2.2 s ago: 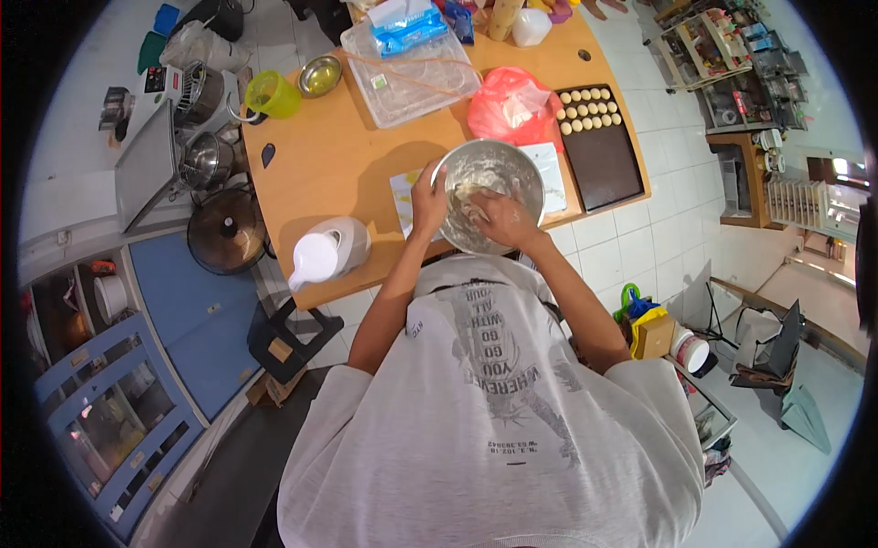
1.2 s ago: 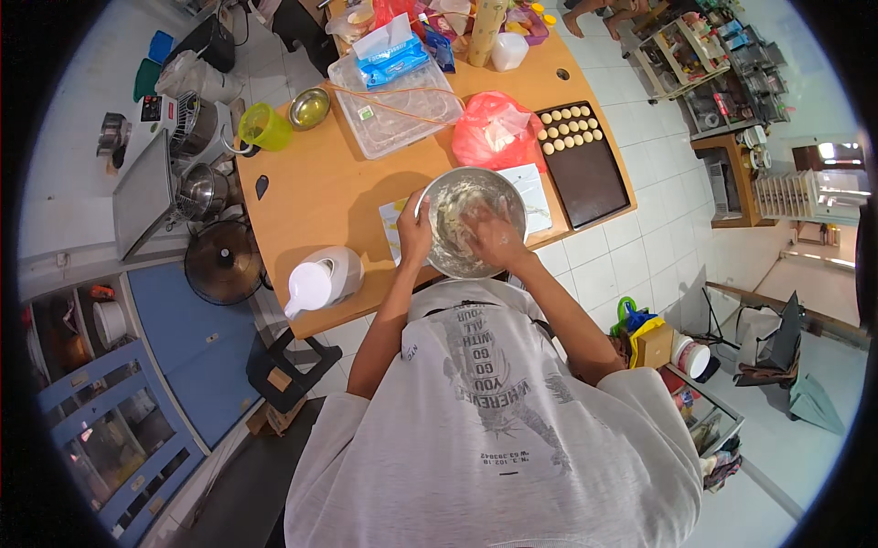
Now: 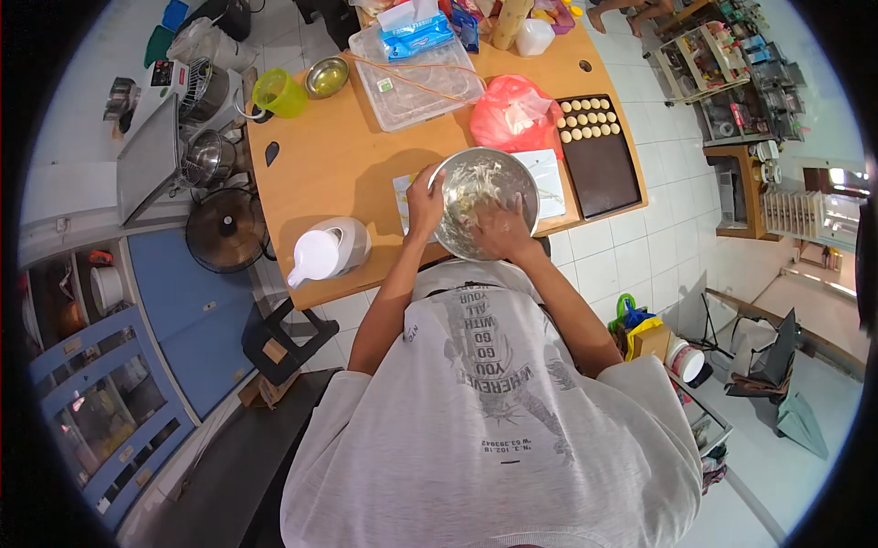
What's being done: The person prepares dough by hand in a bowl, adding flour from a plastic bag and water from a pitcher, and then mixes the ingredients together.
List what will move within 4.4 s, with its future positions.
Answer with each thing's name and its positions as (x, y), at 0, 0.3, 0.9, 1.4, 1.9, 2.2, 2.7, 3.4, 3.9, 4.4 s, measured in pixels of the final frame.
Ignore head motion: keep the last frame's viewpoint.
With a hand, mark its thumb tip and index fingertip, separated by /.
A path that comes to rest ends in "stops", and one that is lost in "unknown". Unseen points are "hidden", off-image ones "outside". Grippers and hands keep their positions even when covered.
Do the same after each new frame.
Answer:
right hand: (472, 228)/(479, 203) (475, 219)/(480, 190) (483, 246)/(483, 222) (476, 233)/(480, 215) (473, 244)/(476, 221) (476, 248)/(478, 226) (473, 235)/(479, 218) (478, 233)/(482, 219) (485, 228)/(491, 218) (484, 228)/(488, 212)

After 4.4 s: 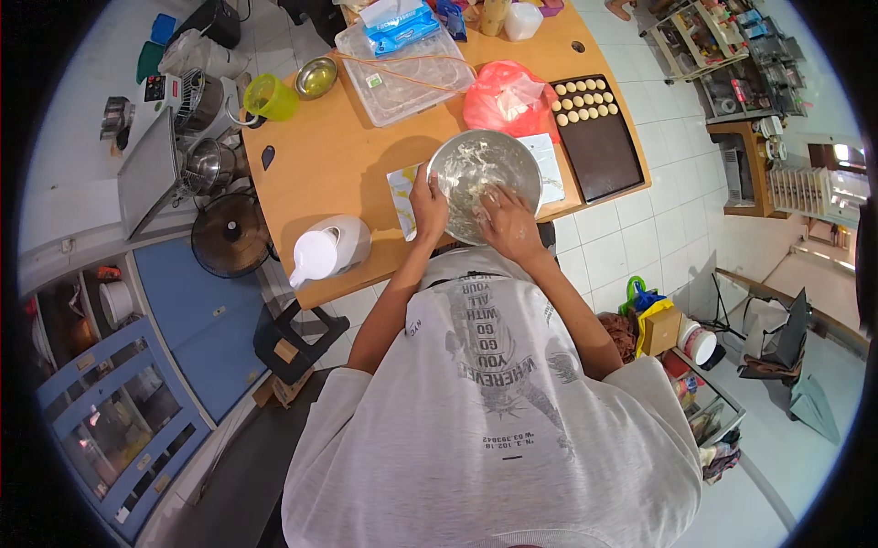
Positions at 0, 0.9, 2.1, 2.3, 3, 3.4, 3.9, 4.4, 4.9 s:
pale dough: (481, 195) (481, 197) (473, 195) (477, 188) (476, 196) (476, 195) (479, 194) (497, 192) (494, 172)
left hand: (434, 174)/(432, 163) (435, 173)/(432, 159) (447, 161)/(445, 151) (449, 162)/(448, 152) (446, 159)/(448, 149) (442, 165)/(444, 155) (435, 159)/(436, 151) (434, 183)/(430, 167) (438, 185)/(431, 158)
right hand: (480, 218)/(484, 201) (485, 214)/(486, 201) (462, 228)/(457, 207) (471, 220)/(463, 201) (466, 228)/(461, 210) (467, 222)/(466, 206) (465, 225)/(460, 203) (468, 235)/(467, 212) (467, 229)/(469, 216)

